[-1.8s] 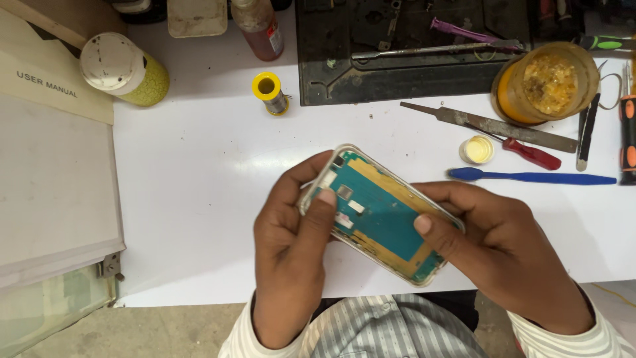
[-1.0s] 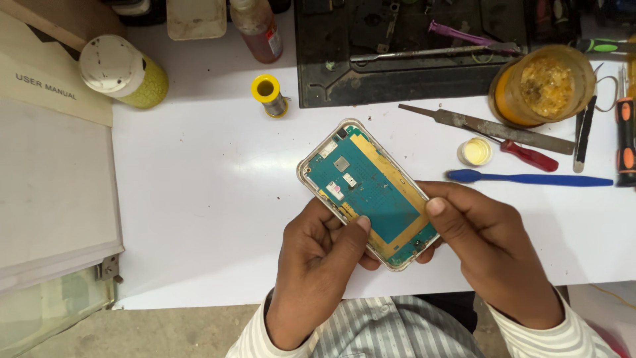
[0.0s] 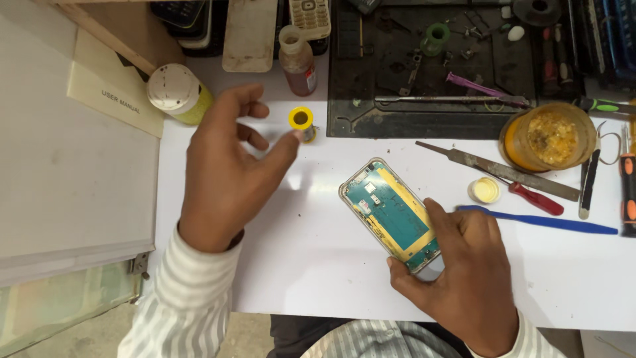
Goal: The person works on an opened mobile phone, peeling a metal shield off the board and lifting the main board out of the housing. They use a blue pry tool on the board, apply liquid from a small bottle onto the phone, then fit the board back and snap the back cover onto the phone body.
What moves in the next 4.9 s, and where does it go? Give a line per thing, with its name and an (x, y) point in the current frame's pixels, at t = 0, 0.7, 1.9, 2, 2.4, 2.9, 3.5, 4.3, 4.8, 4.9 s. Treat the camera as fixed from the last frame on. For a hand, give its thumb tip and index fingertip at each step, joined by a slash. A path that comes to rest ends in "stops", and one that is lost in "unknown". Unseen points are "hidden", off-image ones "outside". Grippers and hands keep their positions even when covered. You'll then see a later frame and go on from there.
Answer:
white phone body with teal board: (394, 216) (380, 228) stops
small bottle of amber liquid: (297, 64) (296, 61) (417, 163) (417, 163) (418, 168) (436, 176) (444, 171) (445, 180) (443, 189) (445, 183)
white bottle cap: (485, 190) hidden (493, 154) (467, 155) (438, 157) (468, 172) (501, 166) (497, 180) (500, 187) (502, 181)
left hand: (296, 137)/(259, 92) (302, 72)/(278, 46) (430, 179)/(420, 143) (428, 181)/(420, 142) (430, 194)/(432, 140) (443, 200)/(446, 149) (452, 203)/(453, 144) (452, 213)/(452, 154) stops
right hand: (395, 263)/(431, 203) (421, 232)/(445, 174) (487, 169)/(516, 138) (465, 176)/(488, 129) (454, 176)/(437, 132) (487, 190)/(459, 149) (506, 201)/(504, 137) (518, 202)/(495, 164) (502, 192)/(526, 191) (496, 203)/(515, 167)

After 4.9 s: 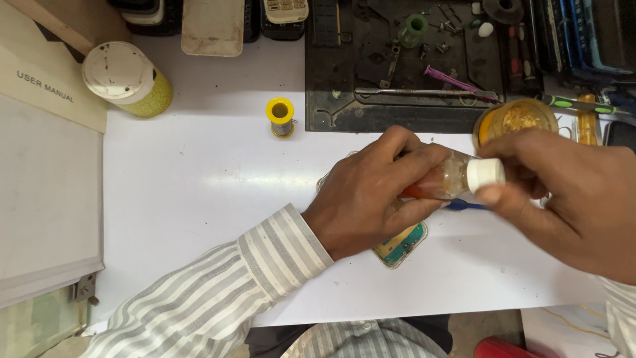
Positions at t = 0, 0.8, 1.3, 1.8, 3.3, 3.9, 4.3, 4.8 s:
small bottle of amber liquid: (434, 179) (435, 182) (432, 184) (420, 178) hidden (410, 190) (411, 176) (416, 180)
white bottle cap: (485, 175) (483, 178) (476, 180) (472, 165) hidden (428, 138) (406, 120) (408, 123)
left hand: (438, 210)/(444, 154) (437, 212)/(446, 157) (432, 210)/(443, 155) (444, 213)/(440, 154) (409, 159)/(408, 145) (410, 166)/(419, 159) (404, 153)/(409, 149) (404, 156)/(414, 147)
right hand: (480, 196)/(494, 161) (478, 187)/(492, 173) (478, 201)/(487, 168) (461, 188)/(474, 158) (419, 291)/(447, 183) (403, 235)/(480, 119) (423, 249)/(464, 145) (410, 237)/(443, 171)

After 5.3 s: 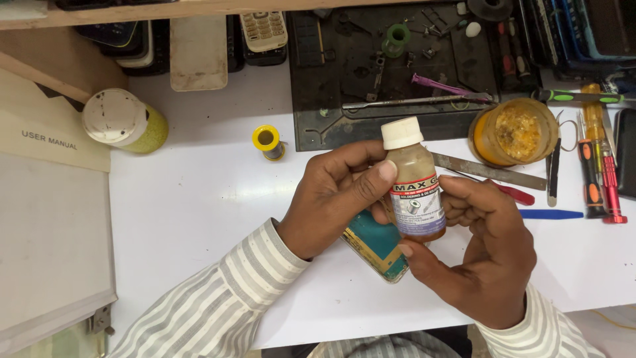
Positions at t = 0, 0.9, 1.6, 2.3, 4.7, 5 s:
white bottle cap: (401, 133) (396, 133) (390, 134) (389, 133) hidden hidden
left hand: (389, 168)/(408, 155) (387, 170)/(407, 153) (386, 166)/(408, 162) (380, 162)/(406, 163) (407, 214)/(392, 208) (405, 213)/(392, 203)
right hand: (404, 245)/(451, 179) (405, 238)/(451, 181) (407, 232)/(455, 179) (411, 226)/(455, 177) unknown

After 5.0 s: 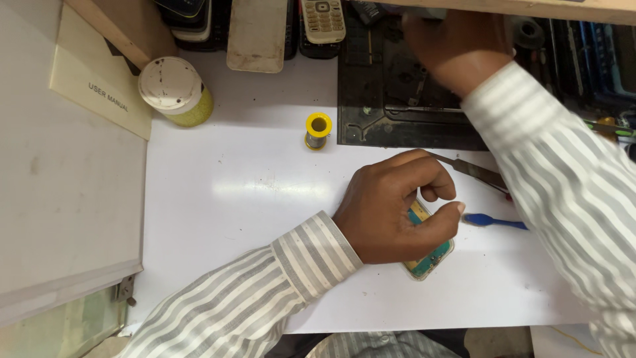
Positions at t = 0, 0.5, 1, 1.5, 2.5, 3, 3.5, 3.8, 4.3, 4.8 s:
white phone body with teal board: (425, 247) (425, 247) (425, 247) (425, 247) (425, 247) (425, 247) (425, 247) (425, 247) (407, 220) (407, 219)
yellow solder wire spool: (318, 131) (319, 126) (320, 121) (374, 62) (368, 70) stops
stained white phone back cover: (256, 34) (256, 34) (256, 34) (256, 34) (268, 37) (462, 214) (524, 214) (437, 231) (400, 221) (402, 219)
left hand: (454, 213)/(440, 203) (414, 144)/(403, 125) (332, 131)/(325, 107) (384, 72)/(377, 35) (265, 77)/(264, 83) (418, 280)/(410, 284) (417, 282)/(455, 216) (343, 172)/(371, 125) (340, 187)/(362, 145) (345, 192)/(364, 149)
right hand: (404, 28)/(429, 6) (468, 199)/(491, 157) (460, 218)/(469, 201) (456, 222)/(463, 208) (454, 227)/(459, 213) (465, 261)/(457, 214) (508, 269)/(507, 210) (437, 278)/(464, 222) (400, 269)/(427, 219) (395, 274)/(426, 220)

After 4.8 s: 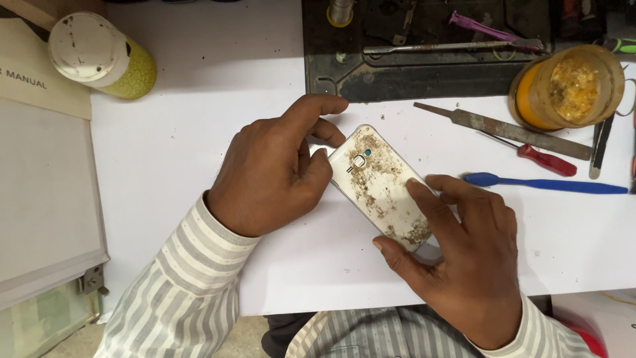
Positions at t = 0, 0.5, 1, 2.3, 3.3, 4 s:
white phone body with teal board: (384, 189) (389, 204) (425, 198) (382, 174) (382, 179) (373, 181)
stained white phone back cover: (385, 187) (399, 198) hidden (386, 165) (393, 180) (401, 200)
left hand: (316, 159)/(335, 105) (345, 151)/(354, 110) (359, 152)/(374, 147) (371, 186)/(383, 105) (395, 205)/(380, 142) (366, 182)/(373, 128)
right hand: (383, 246)/(416, 185) (412, 252)/(425, 190) (496, 189)/(414, 199) (413, 224)/(421, 179) (387, 259)/(392, 192) (421, 256)/(399, 200)

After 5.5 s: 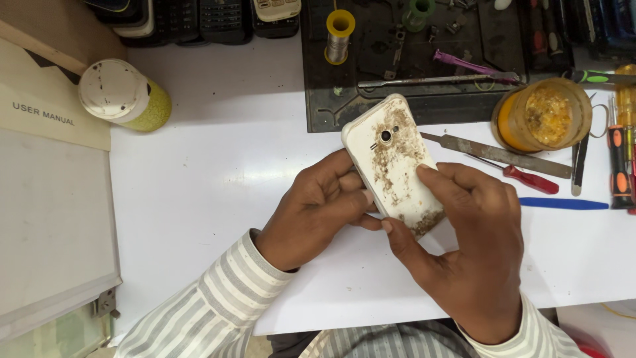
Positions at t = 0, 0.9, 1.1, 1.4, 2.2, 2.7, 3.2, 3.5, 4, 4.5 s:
white phone body with teal board: (394, 169) (396, 184) (391, 187) (386, 193) (381, 222) (371, 185) (371, 149) (372, 152) (352, 138) (355, 130)
stained white phone back cover: (397, 166) (398, 184) (392, 187) (386, 193) (382, 223) (371, 185) (371, 149) (372, 152) (352, 138) (355, 130)
left hand: (368, 192)/(384, 151) (373, 191)/(386, 154) (370, 190)/(382, 151) (362, 172)/(372, 156) (367, 192)/(366, 197) (325, 145)/(339, 149) (361, 173)/(370, 165) (360, 173)/(369, 166) (346, 156)/(354, 145) (360, 181)/(358, 156)
right hand: (391, 223)/(426, 170) (427, 181)/(436, 134) (433, 131)/(412, 121) (431, 146)/(412, 144) (416, 177)/(398, 186) (411, 158)/(384, 168) (417, 145)/(385, 151) (410, 150)/(388, 163) (397, 160)/(373, 164) (393, 157)/(375, 160)

